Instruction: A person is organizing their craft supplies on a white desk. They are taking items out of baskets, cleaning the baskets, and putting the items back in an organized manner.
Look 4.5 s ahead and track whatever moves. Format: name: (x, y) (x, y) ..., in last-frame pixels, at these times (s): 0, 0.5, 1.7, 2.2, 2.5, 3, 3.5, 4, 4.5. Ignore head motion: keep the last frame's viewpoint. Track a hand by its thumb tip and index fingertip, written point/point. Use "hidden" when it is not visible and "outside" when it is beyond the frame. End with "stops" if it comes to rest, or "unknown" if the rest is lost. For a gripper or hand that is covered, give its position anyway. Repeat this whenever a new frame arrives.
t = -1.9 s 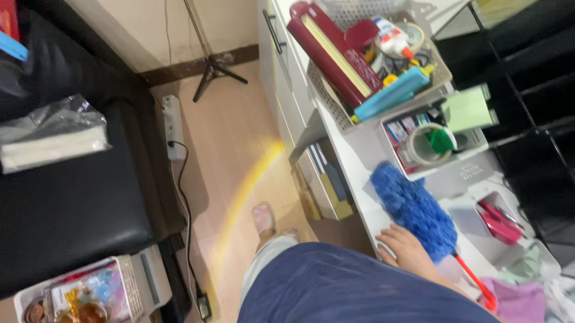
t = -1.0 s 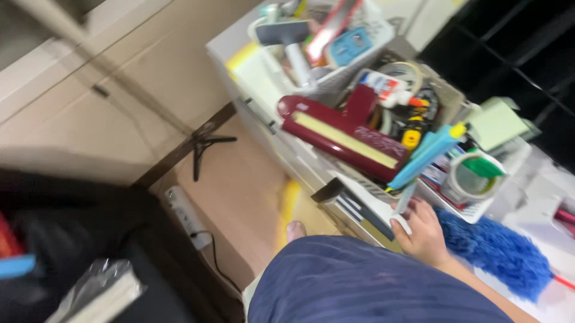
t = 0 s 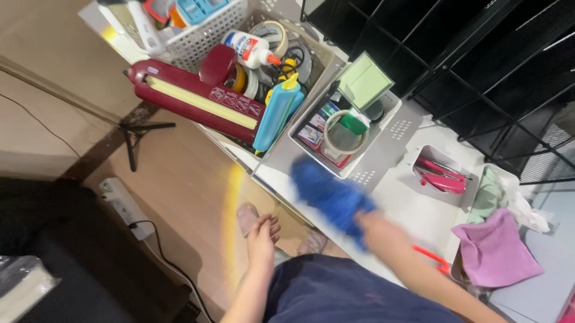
blue fluffy duster with red handle: (337, 202) (277, 260) (292, 177) (279, 149) stops
tall white basket of tools: (184, 27) (184, 27) (184, 27) outside outside outside stops
left hand: (267, 228)/(266, 218) (305, 248)/(307, 229) (120, 66)/(112, 61) (153, 30)/(157, 27) outside/(172, 5) outside (132, 85)/(106, 64) (222, 140)/(212, 131) (226, 136)/(201, 120)
right hand: (372, 242)/(358, 223) (339, 260)/(315, 244) (360, 206)/(367, 190) unknown

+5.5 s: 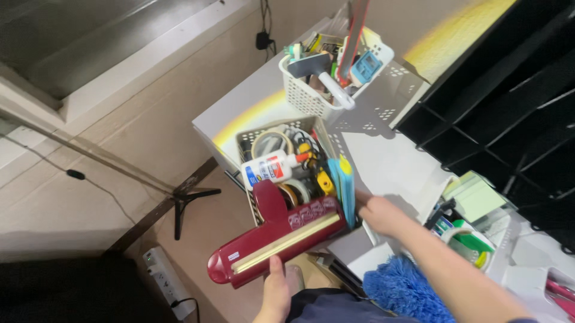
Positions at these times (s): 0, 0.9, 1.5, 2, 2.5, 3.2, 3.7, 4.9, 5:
blue fluffy duster with red handle: (409, 292) (409, 292) (468, 316) outside (426, 278) (394, 322) outside (563, 288) (563, 288)
beige basket with maroon lint roller and glue: (289, 184) (255, 123) (260, 131) stops
shallow white basket of stationery: (467, 233) (467, 233) (450, 236) (397, 197) (348, 169) (348, 169) (348, 169) (365, 230) (364, 229)
clear box of green sticky notes: (474, 197) (474, 197) (474, 197) (474, 197) (474, 197) (474, 197) (474, 197) (474, 197) (391, 202)
left hand: (274, 262)/(291, 273) (259, 183)/(271, 197) (402, 295)/(374, 258) outside/(380, 306) (333, 294)/(334, 268) (348, 271)/(330, 253) (330, 271)/(308, 253) (339, 277)/(318, 236) (340, 278)/(316, 237)
right hand: (361, 214)/(351, 207) (552, 263)/(543, 257) (472, 291)/(466, 268) (412, 249)/(410, 238) (388, 263)/(379, 243) outside/(393, 314) outside (418, 225)/(425, 198) (404, 221)/(414, 195)

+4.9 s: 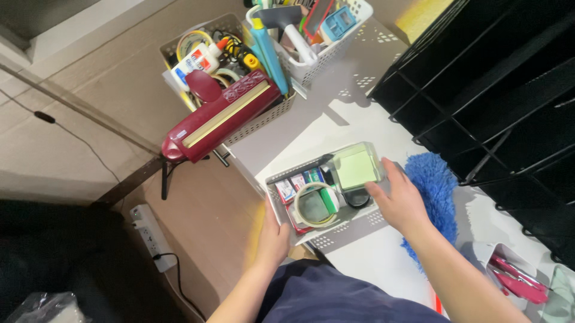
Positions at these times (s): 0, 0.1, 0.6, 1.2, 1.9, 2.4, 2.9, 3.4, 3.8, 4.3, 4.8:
shallow white basket of stationery: (325, 193) (324, 192) (326, 196) (325, 196) (305, 180) (321, 168) (335, 182) (333, 182) stops
clear box of green sticky notes: (356, 167) (354, 168) (385, 159) (393, 164) (390, 184) (386, 214) (392, 214) stops
roll of tape: (316, 205) (316, 205) (316, 205) (316, 205) (316, 205) (316, 205) (328, 191) (363, 186) (413, 211) (406, 211) (411, 211)
small green box: (329, 199) (329, 199) (329, 199) (329, 199) (329, 199) (329, 199) (329, 199) (329, 199) (329, 199) (329, 199) (342, 182)
left hand: (286, 231)/(273, 192) (287, 232)/(270, 193) (287, 232)/(270, 193) (286, 232)/(270, 195) (273, 220)/(255, 187) (293, 211)/(271, 186) (304, 223)/(283, 197) (304, 222)/(282, 197) (307, 218)/(284, 192) (322, 227)/(317, 208) (323, 230)/(318, 211)
right hand: (371, 189)/(385, 164) (358, 184)/(375, 161) (417, 171)/(411, 163) (426, 178)/(419, 175) (423, 196)/(418, 191) (418, 223)/(415, 216) (351, 212)/(341, 206) (380, 219)/(377, 210) (410, 241)/(408, 231) (393, 239)/(398, 224) (341, 203)/(354, 172)

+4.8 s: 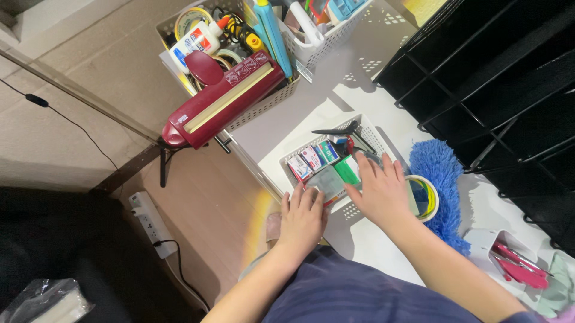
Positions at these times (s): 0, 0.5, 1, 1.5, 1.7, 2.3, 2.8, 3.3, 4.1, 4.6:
small green box: (348, 170) (357, 182) (376, 225) (375, 231) (377, 231) (369, 235) (373, 230) (357, 224) (370, 227) (368, 228)
small clear plastic case: (326, 183) (326, 183) (326, 183) (326, 183) (326, 183) (326, 183) (326, 183) (326, 183) (327, 184) (314, 183)
left hand: (327, 217)/(323, 199) (342, 232)/(337, 199) (359, 245)/(362, 212) (367, 249)/(360, 213) (373, 255)/(360, 216) (365, 252)/(357, 216) (366, 249)/(368, 210) (360, 244)/(355, 214) (336, 232)/(342, 197) (338, 210)/(341, 197)
right hand: (346, 190)/(361, 159) (370, 204)/(377, 202) (395, 232)/(391, 202) (385, 222)/(375, 196) (379, 226)/(366, 205) (358, 246)/(354, 206) (362, 239)/(371, 205) (359, 237)/(351, 213) (368, 251)/(364, 237) (365, 252)/(362, 238)

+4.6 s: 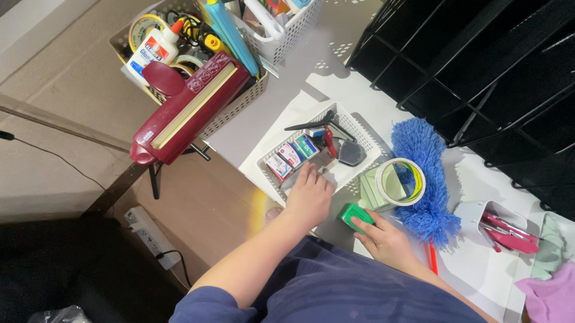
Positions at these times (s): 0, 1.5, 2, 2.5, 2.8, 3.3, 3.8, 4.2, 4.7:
small green box: (357, 217) (322, 166) (323, 167) (321, 161) stops
long black hair clip: (312, 124) (312, 124) (312, 124) (312, 124) (312, 124) (302, 128) (369, 96) (384, 122) (405, 160)
left hand: (327, 202)/(328, 188) (288, 197)/(258, 179) (293, 197)/(270, 172) (295, 200)/(266, 176) (298, 190)/(282, 167) (307, 201)/(295, 174) stops
right hand: (359, 239)/(354, 226) (324, 187)/(332, 166) (332, 173)/(330, 159) (366, 161)/(363, 152) (361, 164)/(358, 156) (311, 147)/(304, 129) (371, 83)/(365, 79) (328, 157)/(339, 136) (333, 155)/(343, 128)

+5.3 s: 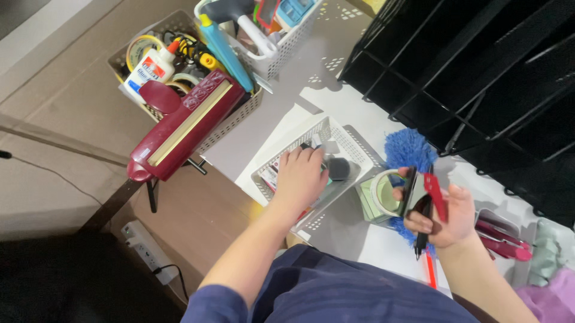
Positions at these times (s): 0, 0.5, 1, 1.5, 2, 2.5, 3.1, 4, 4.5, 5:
long black hair clip: (424, 224) (433, 265) (419, 266) (412, 259) (398, 233) (391, 219) (424, 255) (436, 247) stops
small red stapler: (434, 195) (437, 252) (413, 260) (400, 246) (383, 218) (385, 227) (396, 242) stops
dark gray rounded case: (338, 169) (338, 169) (349, 168) (352, 162) (347, 218) (344, 229) (371, 226) (368, 218) stops
black metal staple remover: hidden hidden hidden hidden (351, 242) (348, 253) (371, 249) (369, 242) (379, 248) (379, 248)
pink stapler: (503, 239) (503, 239) (503, 239) (503, 239) (503, 239) (503, 239) (503, 239) (498, 234) (557, 232) (416, 271)
left hand: (326, 176)/(321, 159) (339, 164)/(325, 147) (355, 185)/(337, 158) (345, 177)/(346, 160) (357, 232)/(332, 216) (353, 239)/(339, 232) (368, 236)/(357, 222) (357, 245)/(341, 220) (370, 252)/(355, 225) (420, 305)/(404, 274)
right hand: (450, 192)/(401, 180) (429, 241)/(406, 233) (403, 247)/(398, 249) (389, 235)/(392, 235) (368, 203)/(371, 206) (375, 240)/(388, 235) (403, 222)/(395, 228) (495, 268)/(504, 230) (568, 254)/outside (436, 271)/(429, 248)

